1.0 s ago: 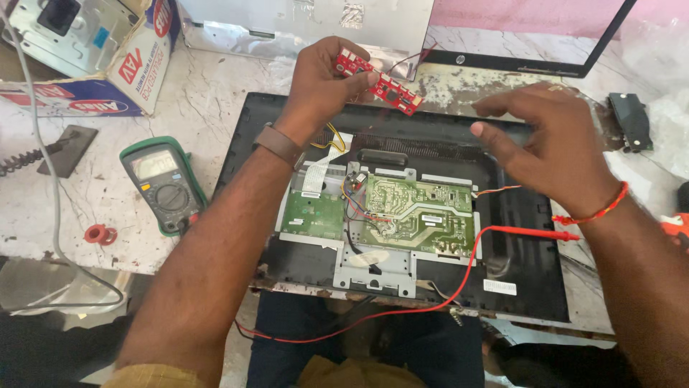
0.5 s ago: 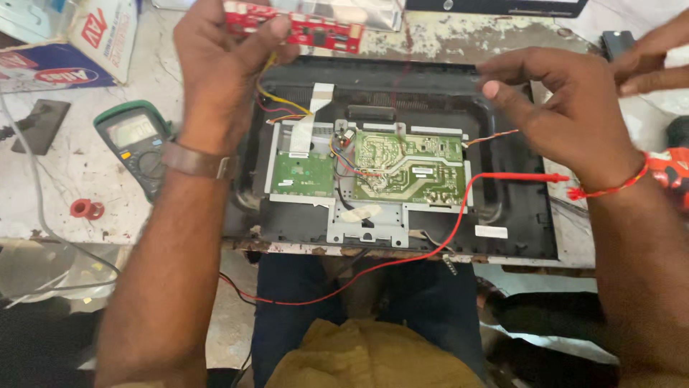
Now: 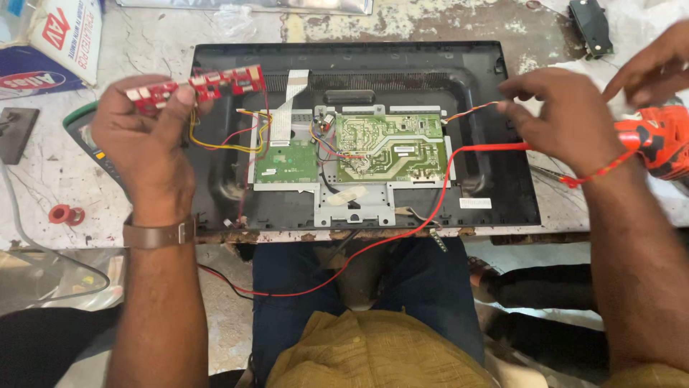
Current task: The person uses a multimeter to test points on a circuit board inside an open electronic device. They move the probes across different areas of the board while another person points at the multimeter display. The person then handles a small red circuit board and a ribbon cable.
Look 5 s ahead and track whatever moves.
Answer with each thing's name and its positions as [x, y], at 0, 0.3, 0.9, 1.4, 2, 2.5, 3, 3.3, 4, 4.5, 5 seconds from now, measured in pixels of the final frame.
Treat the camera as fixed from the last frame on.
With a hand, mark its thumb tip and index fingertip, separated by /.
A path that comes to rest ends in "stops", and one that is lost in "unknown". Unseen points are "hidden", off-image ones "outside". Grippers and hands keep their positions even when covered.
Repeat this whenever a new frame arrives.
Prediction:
small red circuit board with wires: [196, 88] [205, 126] [153, 97] [150, 71] [149, 53] [130, 33] stops
thin cable with white connector: [470, 111] [458, 121] hidden hidden [477, 116] [446, 117] hidden hidden hidden hidden hidden
left hand: [188, 92]/[163, 84] [199, 129]/[177, 125] [142, 105]/[128, 104] [231, 112]/[221, 116] [137, 32]/[92, 38] [410, 87]/[415, 60] [427, 86]/[433, 84] [424, 85]/[430, 87] [425, 91]/[430, 91] stops
right hand: [502, 110]/[504, 90] [470, 123]/[469, 111] [450, 122]/[453, 113] [464, 108]/[465, 101] [475, 129]/[470, 119] [457, 117]/[449, 113] [470, 108]/[478, 105] [468, 105]/[477, 105] [476, 112]/[473, 113] [471, 113]/[477, 114] [458, 116]/[465, 116]

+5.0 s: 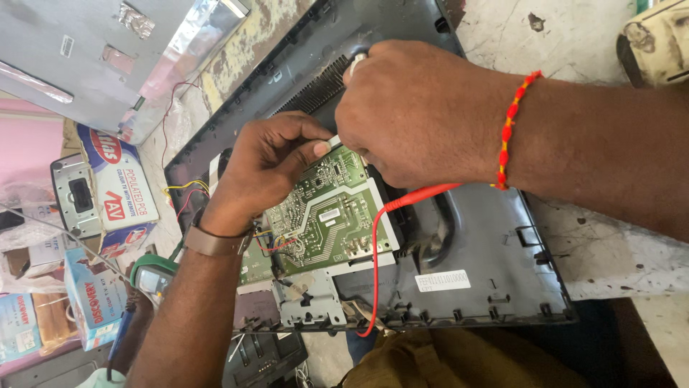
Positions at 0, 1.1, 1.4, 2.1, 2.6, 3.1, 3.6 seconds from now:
left hand: [326, 149]/[333, 147] [332, 150]/[338, 143] [332, 149]/[338, 144] [333, 152]/[338, 149] [335, 161]/[333, 164] [336, 161]/[330, 164] [338, 161]/[325, 164]
right hand: [384, 153]/[396, 144] [390, 152]/[399, 145] [401, 147]/[403, 143] [399, 154]/[402, 153] [371, 169]/[386, 162] [353, 177]/[370, 160] [368, 173]/[380, 169]

